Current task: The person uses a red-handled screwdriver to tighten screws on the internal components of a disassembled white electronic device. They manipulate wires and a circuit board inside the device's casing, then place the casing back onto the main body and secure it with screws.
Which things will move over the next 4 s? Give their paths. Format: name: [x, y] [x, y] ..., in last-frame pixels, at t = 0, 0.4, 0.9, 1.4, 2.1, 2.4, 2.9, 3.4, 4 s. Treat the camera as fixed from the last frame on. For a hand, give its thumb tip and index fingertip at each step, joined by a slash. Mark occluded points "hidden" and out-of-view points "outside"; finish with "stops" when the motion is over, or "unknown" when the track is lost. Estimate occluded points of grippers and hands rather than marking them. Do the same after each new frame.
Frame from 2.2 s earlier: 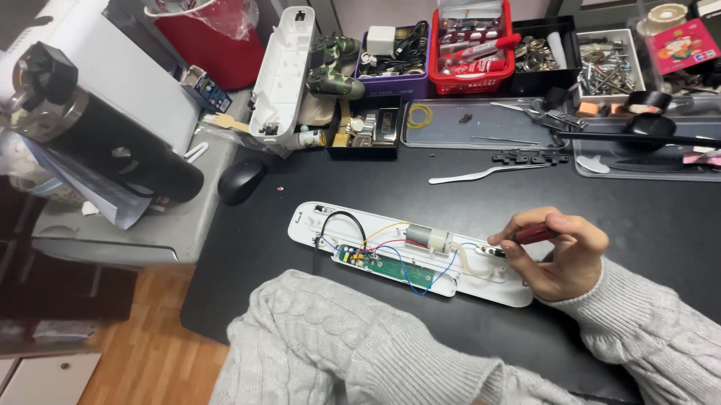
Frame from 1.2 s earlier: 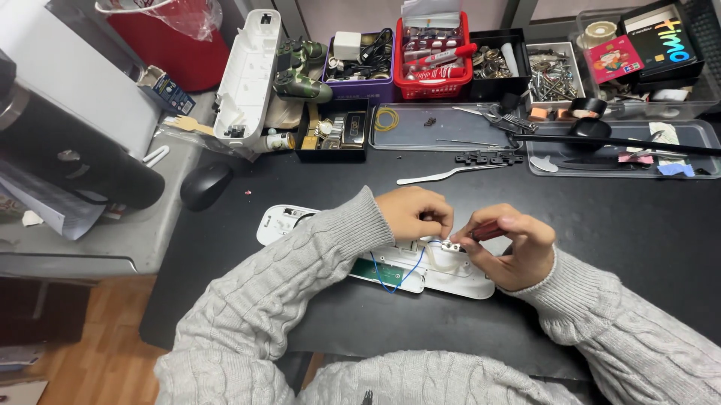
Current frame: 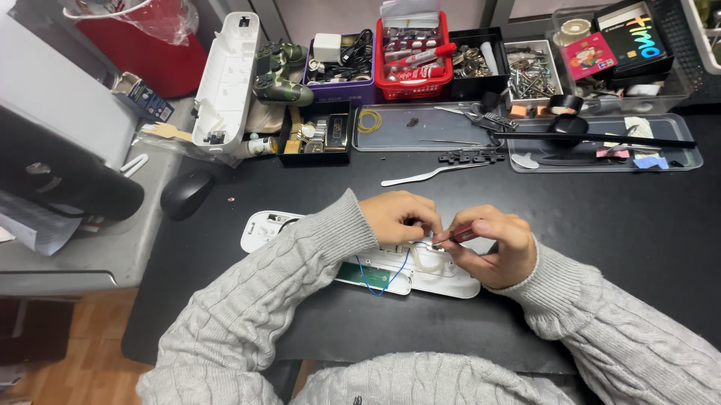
left hand: [421, 231]/[436, 242] [420, 232]/[433, 240] [427, 237]/[435, 243] [428, 238]/[433, 241] [429, 239]/[434, 242] [423, 236]/[434, 241] [435, 248]/[438, 244] stops
right hand: [444, 244]/[471, 222] [451, 240]/[468, 215] [447, 239]/[469, 216] [451, 244]/[472, 208] [447, 237]/[471, 203] [448, 237]/[472, 212] [454, 240]/[470, 213] [451, 238]/[477, 207] [446, 238]/[465, 209]

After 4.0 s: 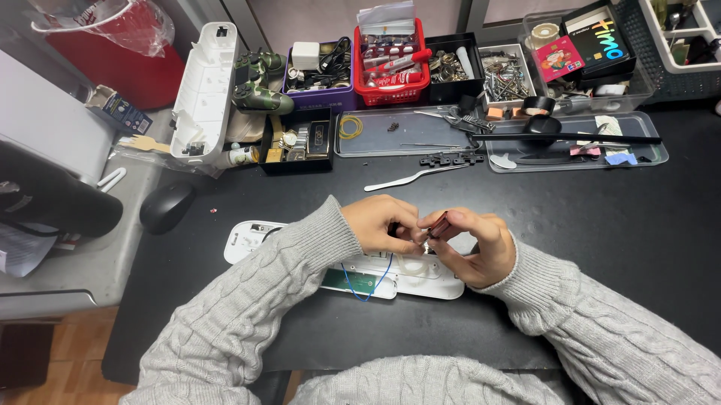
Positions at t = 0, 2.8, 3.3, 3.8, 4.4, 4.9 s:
red-handled screwdriver: [438, 226] [431, 248] [431, 247] [432, 251] [431, 240] [441, 219]

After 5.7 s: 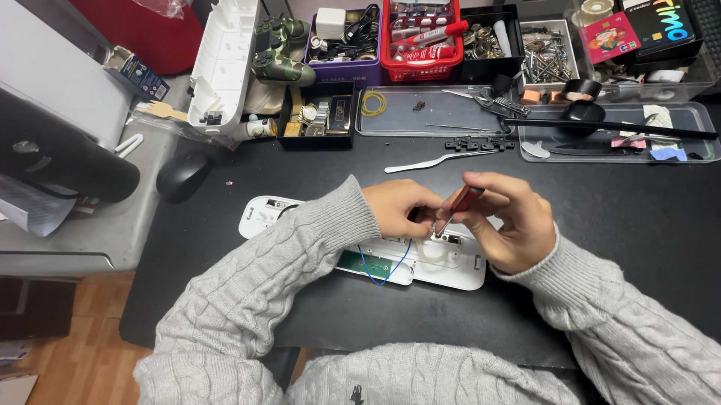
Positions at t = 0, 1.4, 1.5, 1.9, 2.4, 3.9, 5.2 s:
red-handled screwdriver: [461, 202] [488, 216] [476, 232] [433, 255] [452, 221] [452, 263] [430, 291]
white device casing with circuit board, motor and wires: [365, 244] [365, 244] [365, 244] [333, 246] [358, 240] [422, 238] [426, 238]
left hand: [432, 233]/[436, 233] [365, 187]/[360, 176] [325, 179]/[323, 175] [265, 261]/[284, 199] [288, 262]/[305, 205] [360, 271]/[364, 228] [383, 273]/[386, 267]
right hand: [453, 212]/[463, 175] [482, 223]/[487, 227] [461, 251]/[458, 255] [406, 290]/[421, 254] [441, 270]/[445, 222] [412, 249]/[440, 267] [403, 272]/[427, 286]

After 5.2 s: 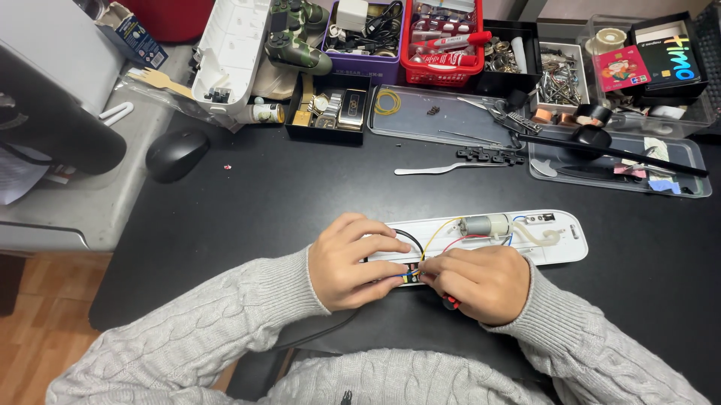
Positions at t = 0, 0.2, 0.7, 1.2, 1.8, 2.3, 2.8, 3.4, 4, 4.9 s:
red-handled screwdriver: [452, 299] [453, 299] [450, 302] [453, 310] [456, 313] [460, 316] [465, 308] [471, 277] [451, 276] [440, 280]
left hand: [403, 277]/[404, 271] [402, 282]/[402, 275] [403, 289]/[404, 279] [411, 290]/[418, 276] [420, 293]/[424, 287] [415, 281]/[414, 277] [431, 282]/[423, 272] [427, 283]/[424, 268] [425, 277]/[423, 270] [417, 266]/[421, 241]
right hand: [425, 278]/[447, 294] [429, 291]/[444, 294] [433, 296]/[443, 298] [439, 308]/[443, 303] [431, 294]/[448, 304] [449, 307]/[449, 306] [449, 294]/[457, 299] [457, 280]/[473, 278] [457, 277]/[458, 274] [438, 280]/[444, 275]

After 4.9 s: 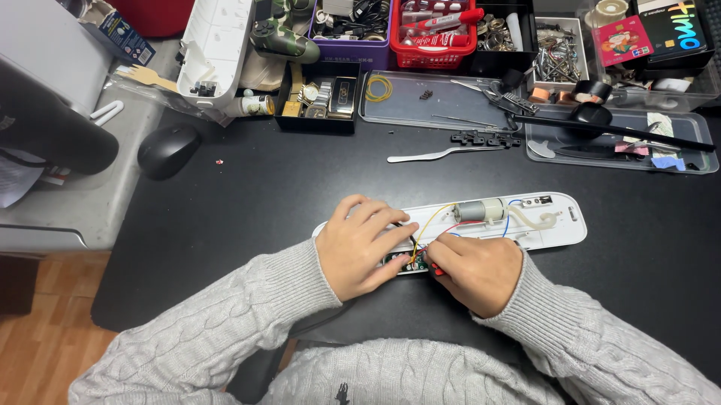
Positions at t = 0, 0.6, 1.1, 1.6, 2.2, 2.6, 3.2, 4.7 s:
red-handled screwdriver: [436, 268] [433, 269] [432, 268] [432, 269] [432, 269] [431, 270] [431, 271] [494, 238]
left hand: [411, 254]/[415, 229] [404, 255]/[413, 241] [400, 246]/[407, 227] [400, 253]/[407, 239] [389, 245]/[402, 239] [379, 250]/[403, 245] [380, 256]/[405, 248] [374, 230]/[379, 228]
right hand: [434, 268]/[440, 263] [430, 264]/[435, 264] [428, 262]/[436, 265] [427, 263]/[437, 265] [424, 265]/[435, 264] [425, 265]/[435, 263] [424, 269]/[433, 261] [458, 223]/[486, 251]

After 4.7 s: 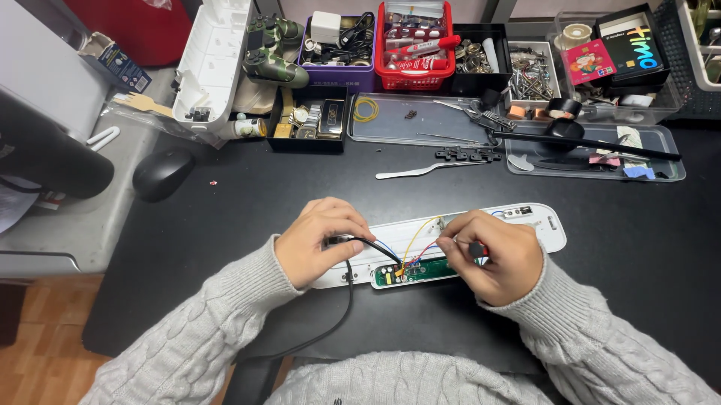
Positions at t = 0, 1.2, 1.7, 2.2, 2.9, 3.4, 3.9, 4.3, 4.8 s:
red-handled screwdriver: [477, 250] [469, 258] [442, 296] [443, 285] [392, 256] [367, 219] [365, 242] stops
left hand: [364, 246]/[369, 244] [340, 238]/[340, 236] [347, 242]/[343, 240] [343, 240]/[345, 233] [345, 242]/[346, 240] [345, 242]/[345, 242] [346, 242]/[345, 239] [344, 226]/[346, 214] [364, 163]/[370, 153]
right hand: [443, 236]/[470, 263] [441, 234]/[466, 266] [447, 292]/[442, 284] [442, 289]/[442, 283] [389, 248]/[397, 250] [367, 232]/[370, 220] [367, 242]/[366, 234] [366, 244]/[364, 240] [359, 244]/[363, 243]

